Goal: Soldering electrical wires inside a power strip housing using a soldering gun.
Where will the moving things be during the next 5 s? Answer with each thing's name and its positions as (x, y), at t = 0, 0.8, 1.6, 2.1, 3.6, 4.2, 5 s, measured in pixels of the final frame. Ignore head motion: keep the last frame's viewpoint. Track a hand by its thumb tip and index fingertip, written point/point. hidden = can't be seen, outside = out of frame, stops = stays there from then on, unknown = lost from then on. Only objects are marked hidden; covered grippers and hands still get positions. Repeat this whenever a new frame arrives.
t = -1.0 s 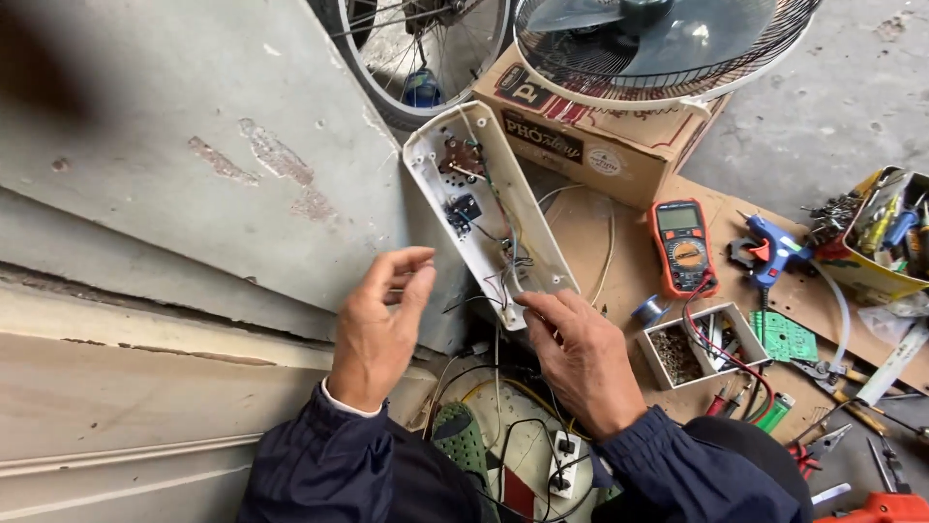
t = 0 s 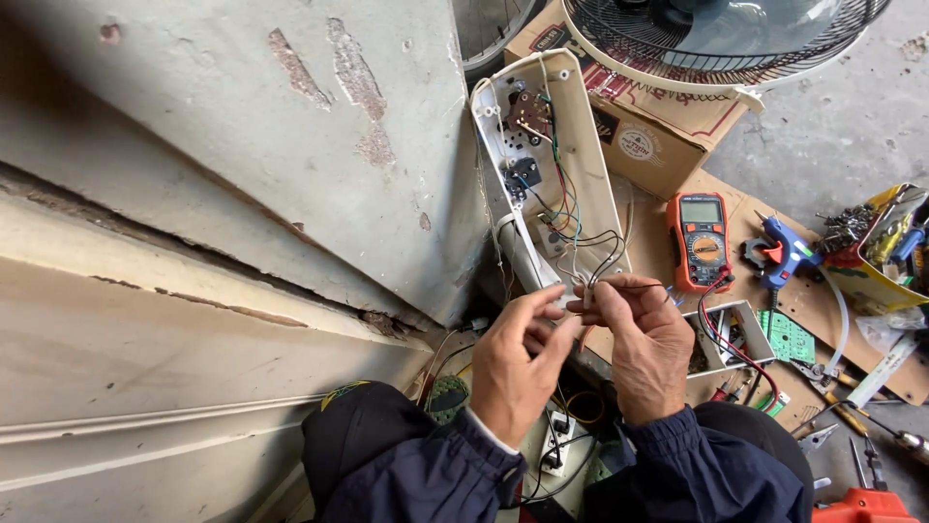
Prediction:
thin black wire: (617, 285) (621, 282) (603, 292) (615, 288) (534, 282) (495, 285) (511, 284)
left hand: (575, 318)/(560, 288) (570, 307)/(562, 300) (565, 306)/(567, 292) (557, 303)/(559, 288) (549, 290)/(545, 285) stops
right hand: (600, 288)/(601, 280) (604, 288)/(599, 286) (654, 279)/(641, 284) (661, 279)/(662, 279) (610, 299)/(598, 291) (566, 318)/(561, 306) (578, 317)/(575, 302)

